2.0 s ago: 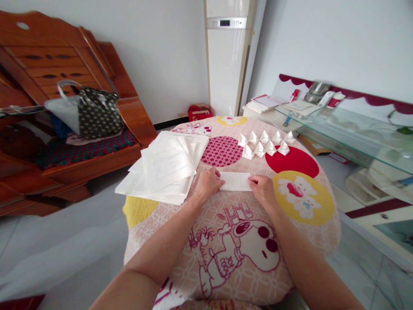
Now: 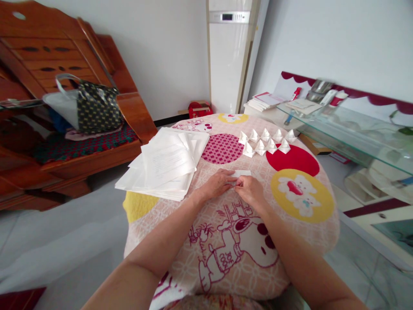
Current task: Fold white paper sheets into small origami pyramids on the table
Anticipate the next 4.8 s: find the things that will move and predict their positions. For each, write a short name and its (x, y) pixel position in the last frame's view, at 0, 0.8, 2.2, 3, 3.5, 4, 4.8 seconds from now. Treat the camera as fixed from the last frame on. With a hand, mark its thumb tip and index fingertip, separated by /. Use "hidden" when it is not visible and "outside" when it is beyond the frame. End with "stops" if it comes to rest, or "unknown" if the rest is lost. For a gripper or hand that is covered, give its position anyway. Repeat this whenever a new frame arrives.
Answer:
left hand: (230, 186)/(239, 183) (230, 186)/(239, 181) (215, 181)/(231, 177) (233, 186)/(233, 188) (232, 183)/(237, 184) (227, 169)/(229, 181) (222, 177)/(223, 167)
right hand: (237, 187)/(235, 188) (246, 181)/(243, 183) (234, 188)/(234, 190) (244, 184)/(240, 188) (242, 191)/(240, 197) (245, 186)/(248, 192) (243, 184)/(240, 183)

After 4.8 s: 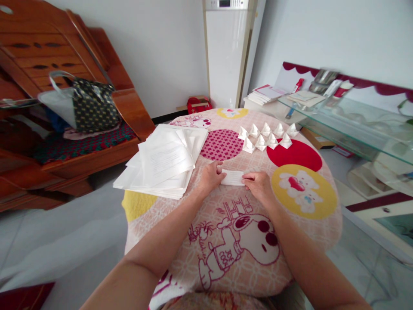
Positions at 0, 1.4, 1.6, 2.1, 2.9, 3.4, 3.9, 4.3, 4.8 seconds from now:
left hand: (222, 174)/(222, 164) (221, 176)/(224, 163) (223, 175)/(233, 172) (228, 182)/(232, 175) stops
right hand: (243, 180)/(239, 179) (243, 181)/(239, 178) (243, 181)/(240, 179) (243, 181)/(241, 178) (247, 184)/(245, 187) (243, 181)/(244, 185) (240, 185)/(243, 188) (242, 185)/(240, 185) (246, 184)/(245, 184)

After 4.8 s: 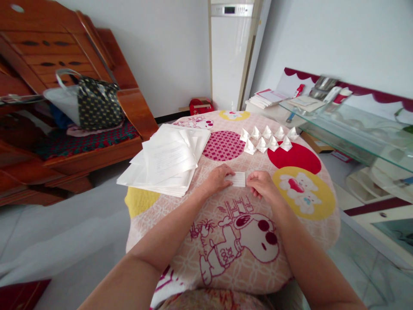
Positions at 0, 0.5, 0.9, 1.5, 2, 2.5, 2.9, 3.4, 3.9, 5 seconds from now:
left hand: (228, 182)/(233, 176) (225, 183)/(233, 175) (222, 183)/(234, 177) (219, 181)/(233, 175) (233, 187)/(240, 169) (234, 185)/(241, 168) (235, 181)/(243, 169) (232, 179)/(240, 167) (234, 175)/(234, 163) (227, 186)/(232, 191)
right hand: (247, 184)/(246, 184) (241, 185)/(242, 185) (241, 185)/(242, 185) (250, 187)/(248, 187) (250, 180)/(246, 181) (248, 180)/(242, 179) (243, 179)/(242, 181) (244, 181)/(242, 185) (251, 175)/(249, 180) (252, 186)/(247, 174)

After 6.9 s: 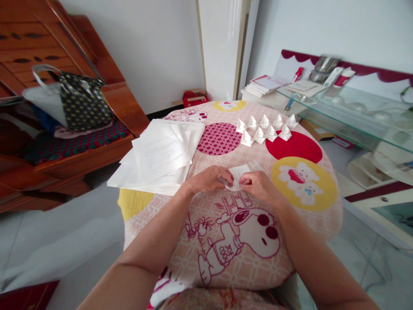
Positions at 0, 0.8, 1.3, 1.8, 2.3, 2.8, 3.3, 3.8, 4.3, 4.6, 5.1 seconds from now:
left hand: (227, 187)/(233, 189) (230, 177)/(229, 178) (227, 178)/(228, 178) (227, 178)/(228, 178) (228, 178)/(228, 178) (227, 178)/(228, 179) (227, 178)/(227, 178) (229, 176)/(226, 178) (228, 177)/(231, 166) (227, 181)/(230, 162) (219, 172)/(230, 167)
right hand: (243, 187)/(239, 189) (243, 188)/(240, 188) (244, 189)/(242, 195) (242, 190)/(241, 198) (241, 194)/(241, 201) (242, 192)/(239, 196) (239, 193)/(239, 198) stops

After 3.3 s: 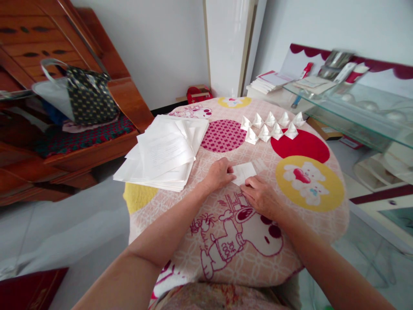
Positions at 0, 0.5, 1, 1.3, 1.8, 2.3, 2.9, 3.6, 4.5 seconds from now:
left hand: (231, 175)/(230, 176) (232, 174)/(230, 176) (232, 174)/(235, 164) (230, 179)/(234, 160) (223, 169)/(234, 165) (231, 174)/(238, 176) (231, 175)/(237, 176) (233, 182)/(237, 182) (233, 179)/(237, 183)
right hand: (243, 191)/(242, 196) (243, 192)/(241, 197) (240, 193)/(240, 197) (240, 192)/(241, 197) (240, 191)/(243, 198) (235, 191)/(232, 185) (240, 189)/(242, 196) (245, 186)/(241, 185) (254, 183)/(246, 184)

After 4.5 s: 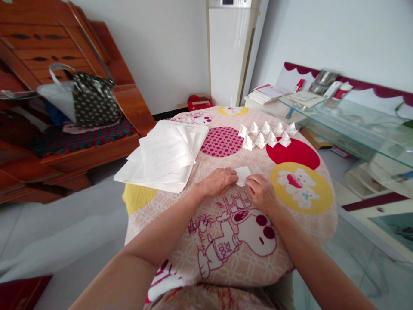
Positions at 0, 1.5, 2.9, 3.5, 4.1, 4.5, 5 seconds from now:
folded white paper sheet: (242, 175) (231, 177) stops
left hand: (231, 183)/(234, 187) (229, 194)/(235, 197) (229, 197)/(238, 195) stops
right hand: (250, 187)/(243, 188) (237, 176)/(236, 181) (238, 175)/(236, 181) (241, 171)/(236, 173) (238, 177)/(235, 183) (238, 178)/(234, 184) (243, 174)/(237, 177)

